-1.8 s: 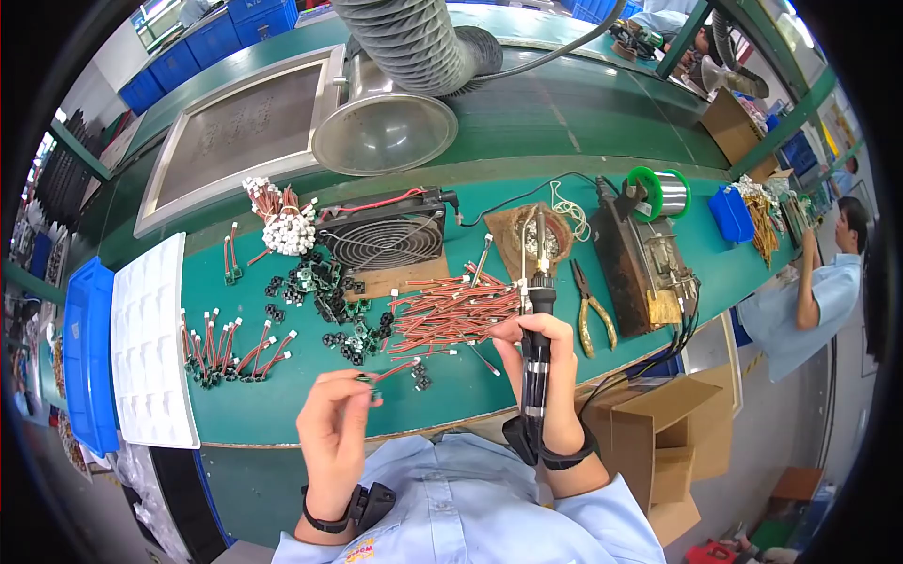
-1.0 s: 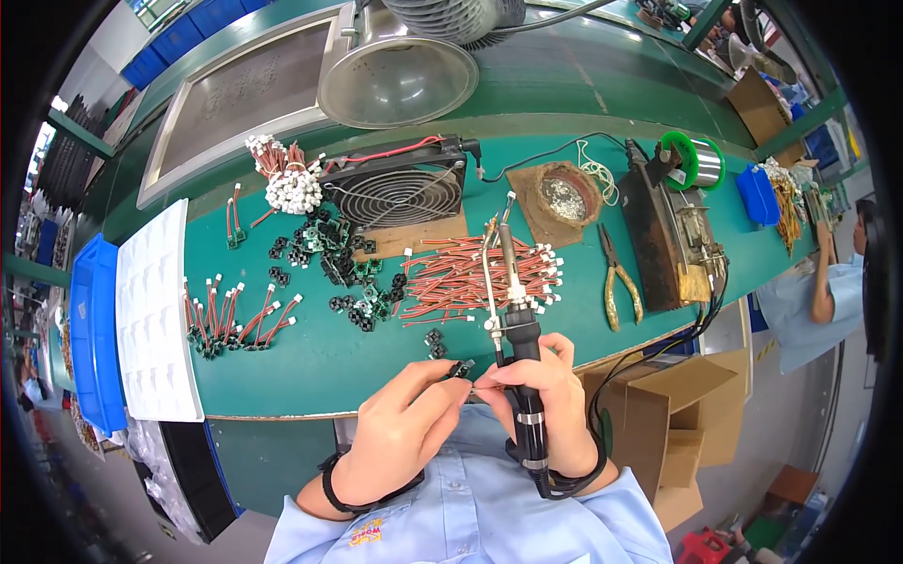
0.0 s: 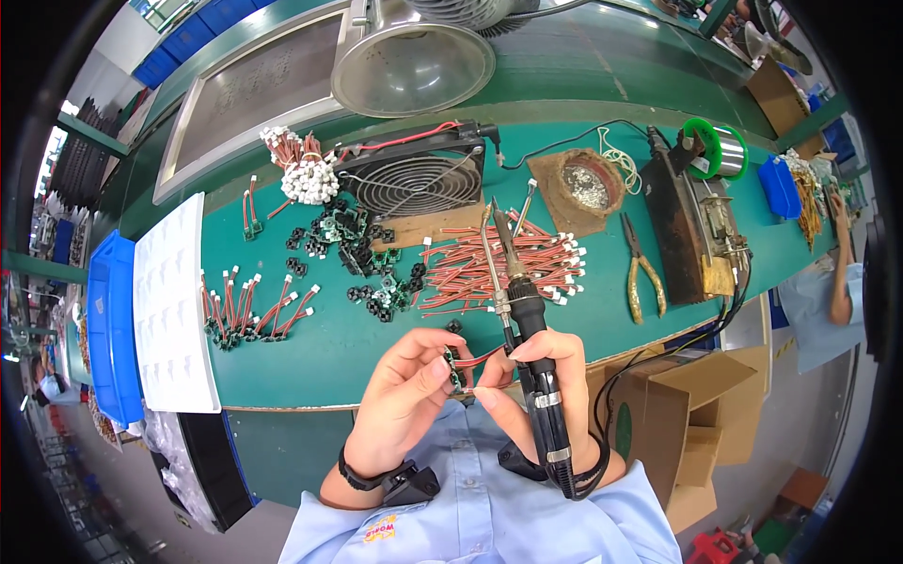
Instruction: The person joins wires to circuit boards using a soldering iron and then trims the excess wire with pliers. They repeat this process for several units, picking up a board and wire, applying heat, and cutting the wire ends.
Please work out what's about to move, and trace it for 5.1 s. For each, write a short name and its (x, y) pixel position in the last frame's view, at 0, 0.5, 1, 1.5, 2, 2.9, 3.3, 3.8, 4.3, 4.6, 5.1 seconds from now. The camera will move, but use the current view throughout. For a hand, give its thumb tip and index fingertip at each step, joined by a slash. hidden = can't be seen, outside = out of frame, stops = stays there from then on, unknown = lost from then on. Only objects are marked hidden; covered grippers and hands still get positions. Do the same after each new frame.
black soldering iron with solder feed tube: (532, 331) (521, 339) (518, 337) (519, 335) (517, 331) (538, 404) (536, 407) stops
small green circuit board with red lead: (454, 369) (453, 381) (455, 378) (462, 378) (460, 382) (395, 321) (406, 323) (411, 323) (413, 324) stops
left hand: (436, 366)/(451, 338) (422, 379)/(447, 353) (430, 379)/(445, 353) (434, 384)/(446, 359) (441, 387)/(448, 361) (413, 328)/(408, 324) (424, 332)/(413, 326) stops
right hand: (479, 390)/(517, 352) (465, 405)/(504, 375) (460, 408)/(501, 378) (465, 405)/(504, 372) (473, 406)/(495, 363) (519, 442)/(549, 384) unknown

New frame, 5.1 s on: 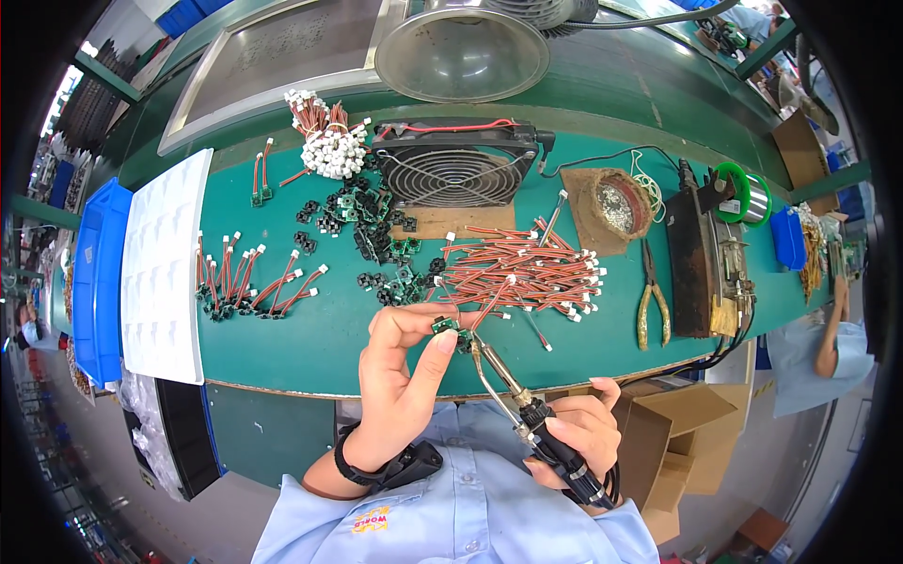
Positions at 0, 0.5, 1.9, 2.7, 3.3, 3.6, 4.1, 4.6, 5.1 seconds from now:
black soldering iron with solder feed tube: (542, 427) (540, 430) (637, 418) (606, 359) (561, 317) (532, 360) (558, 360) (575, 361) (572, 362)
small green circuit board with red lead: (449, 330) (450, 333) (430, 374) (367, 351) (247, 319) stops
red and black wire with white plug: hidden hidden (512, 374) (431, 335) hidden hidden hidden hidden hidden
red and black wire with white plug: (539, 330) (539, 330) (539, 330) (539, 330) (507, 370) (492, 388) (493, 396) (496, 397) (508, 398)
left hand: (443, 337)/(434, 331) (450, 340)/(435, 331) (415, 371)/(417, 358) (349, 350)/(359, 343) (294, 327)/(277, 306) (469, 397)/(477, 373) (483, 406)/(483, 398) (482, 405)/(489, 389) (486, 403)/(497, 395)
right hand: (521, 456)/(544, 423) (519, 459)/(542, 427) (607, 475)/(654, 416) (572, 383)/(604, 359) (529, 323)/(545, 310) (500, 396)/(516, 380) (500, 404)/(540, 389) (517, 403)/(562, 384) (515, 405)/(556, 390)

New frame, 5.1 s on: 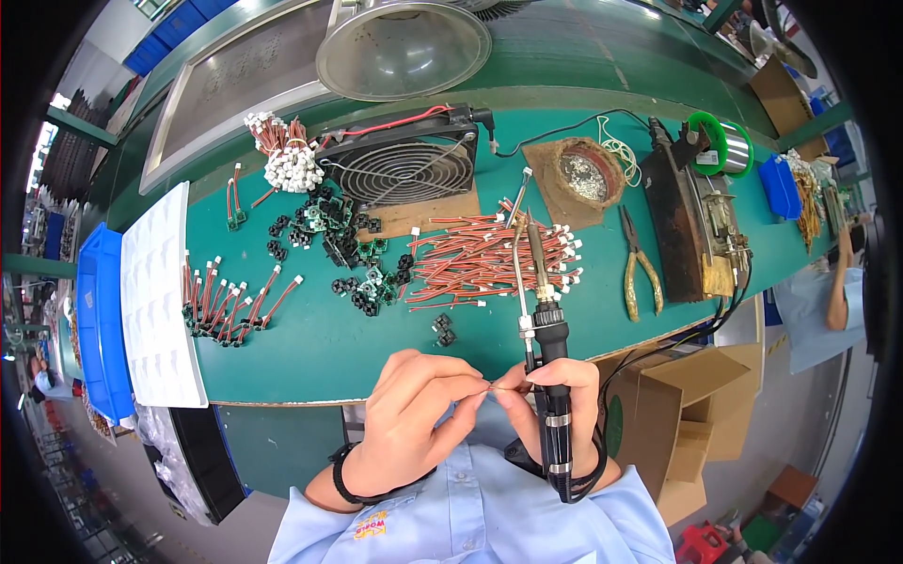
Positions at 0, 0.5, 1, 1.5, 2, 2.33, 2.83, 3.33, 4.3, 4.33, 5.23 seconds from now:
black soldering iron with solder feed tube: (552, 343) (581, 327) (556, 343) (533, 318) (510, 332) (512, 332) (513, 333) (511, 329) (556, 330) (556, 330) (569, 322)
small green circuit board: (443, 330) (443, 330) (435, 342) (456, 380) (449, 396) (448, 398) (448, 398) (448, 396) (428, 412) (428, 412) (421, 363)
red and black wire with white plug: (492, 386) (530, 356) (515, 364) (477, 375) (467, 400) (476, 403) (476, 403) (482, 399) (502, 385) (502, 385) (519, 378)
left hand: (468, 394)/(475, 385) (419, 342)/(405, 333) (444, 347)/(423, 329) (442, 373)/(463, 359) (430, 393)/(461, 366) (431, 392)/(458, 373) (431, 394)/(457, 371) (431, 391)/(451, 371) (467, 396)/(466, 382) (467, 395)/(466, 381) (430, 369)/(426, 322)
right hand: (500, 392)/(535, 373) (529, 359)/(564, 350) (507, 362)/(539, 352) (484, 378)/(521, 338) (467, 400)/(497, 365) (464, 403)/(499, 371) (460, 405)/(502, 369) (467, 396)/(504, 365) (485, 387)/(538, 354) (487, 387)/(539, 355) (508, 386)/(564, 341)

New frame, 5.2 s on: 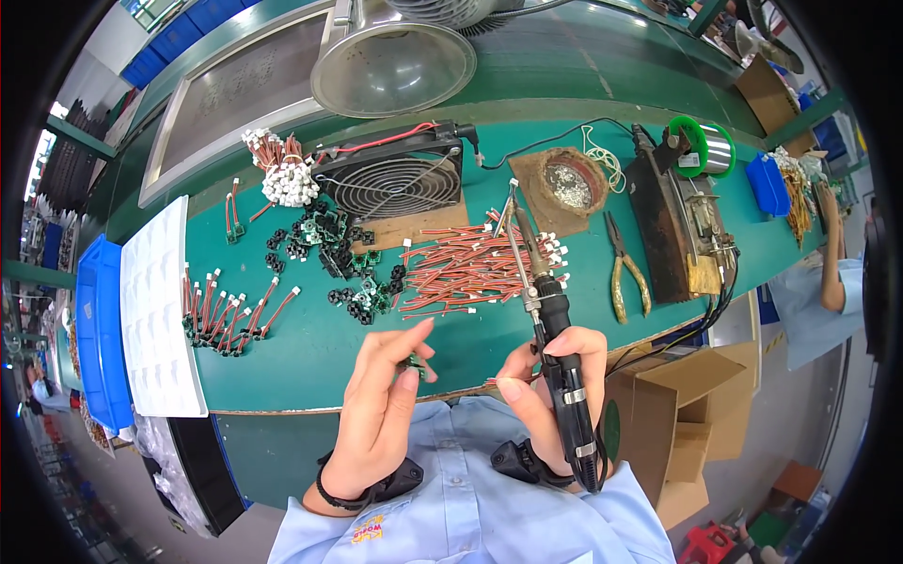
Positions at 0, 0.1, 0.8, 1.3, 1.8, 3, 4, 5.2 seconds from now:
black soldering iron with solder feed tube: (555, 324) (551, 325) (525, 338) (521, 339) (520, 337) (511, 332) (537, 307) (513, 410)
small green circuit board: (415, 367) (428, 374) (453, 397) (452, 397) (451, 395) (453, 397) (452, 383) (421, 331)
red and black wire with white plug: (508, 379) (506, 381) (485, 398) (486, 401) (485, 400) (488, 399) (491, 360) (444, 294)
left hand: (423, 373)/(419, 328) (438, 381)/(436, 336) (438, 392)/(454, 371) (437, 391)/(449, 373) (435, 390)/(448, 370) (441, 395)/(450, 374) (442, 379)/(440, 373) (416, 332)/(408, 328)
right hand: (498, 387)/(550, 342) (495, 389)/(546, 344) (466, 401)/(510, 373) (462, 407)/(509, 379) (463, 407)/(508, 377) (468, 404)/(507, 370) (471, 387)/(523, 312) (496, 442)/(514, 404)

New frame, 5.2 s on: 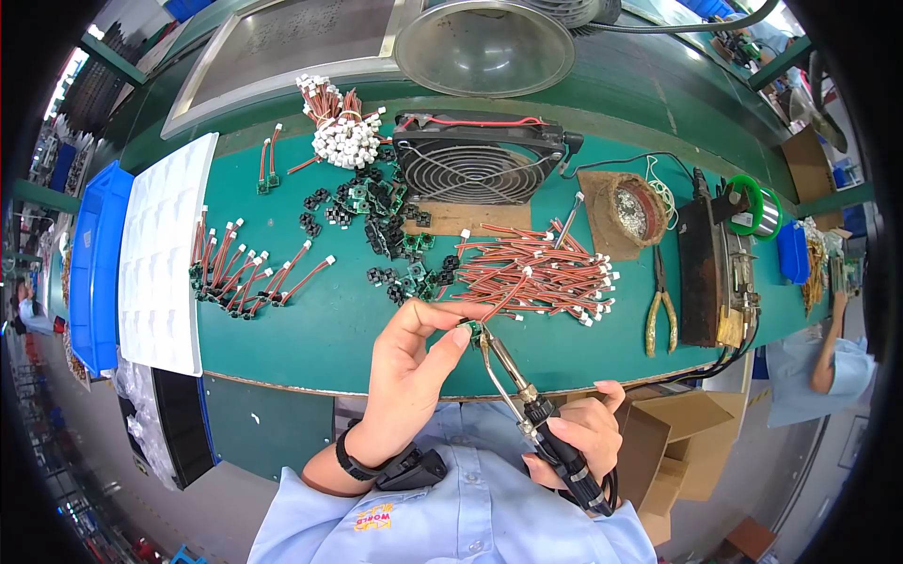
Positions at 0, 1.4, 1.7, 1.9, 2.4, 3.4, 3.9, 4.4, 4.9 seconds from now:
black soldering iron with solder feed tube: (545, 426) (543, 431) (544, 431) (569, 429) (653, 350) (588, 470) (584, 469) (622, 439) (599, 372)
small green circuit board: (473, 333) (474, 338) (474, 338) (474, 338) (476, 394) (477, 409) (477, 411) (478, 411) (490, 378)
red and black wire with white plug: (504, 299) (505, 301) (507, 302) (509, 302) (541, 380) (519, 410) (520, 413) (515, 413) (528, 363)
right hand: (518, 455)/(550, 421) (517, 462)/(546, 428) (521, 458)/(547, 431) (542, 451)/(576, 419) (629, 331)/(668, 306) (582, 508)/(598, 466) (578, 506)/(593, 464) (594, 472)/(624, 428) (563, 386)/(583, 381)

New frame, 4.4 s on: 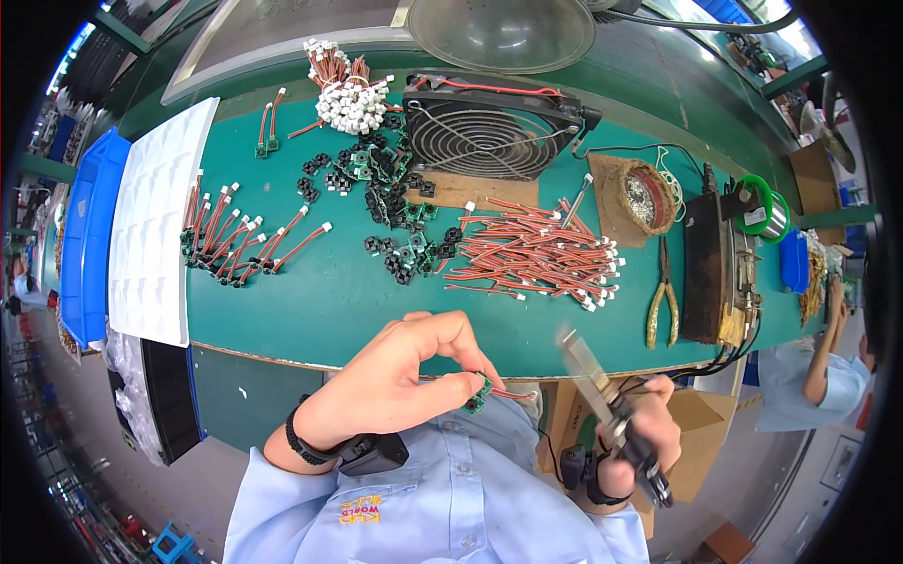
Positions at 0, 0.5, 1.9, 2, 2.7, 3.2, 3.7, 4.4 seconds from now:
black soldering iron with solder feed tube: (624, 430) (603, 358) (590, 363) (593, 360) (573, 355) (615, 372) (593, 342) (576, 333)
small green circuit board: (477, 392) (490, 358) (460, 313) (460, 313) (460, 313) (451, 325) (502, 384) (499, 373)
red and black wire with white plug: (515, 396) (530, 344) (504, 316) (504, 316) (504, 316) (498, 311) (529, 379) (525, 366)
red and black wire with white plug: hidden hidden (513, 380) (519, 380) (513, 384) (566, 420) (520, 400) (515, 405)
left hand: (476, 384)/(470, 379) (481, 353)/(478, 351) (478, 381)/(482, 371) (481, 384)/(484, 375) (478, 377)/(484, 363) (448, 334)/(445, 306) (495, 385)/(498, 371) (482, 358)/(501, 366)
right hand: (593, 463)/(626, 419) (565, 371)/(587, 366) (538, 385)/(572, 385) (537, 385)/(570, 381) (519, 393)/(557, 376) (545, 423)/(606, 402) (520, 403)/(586, 378) (505, 411)/(560, 371)

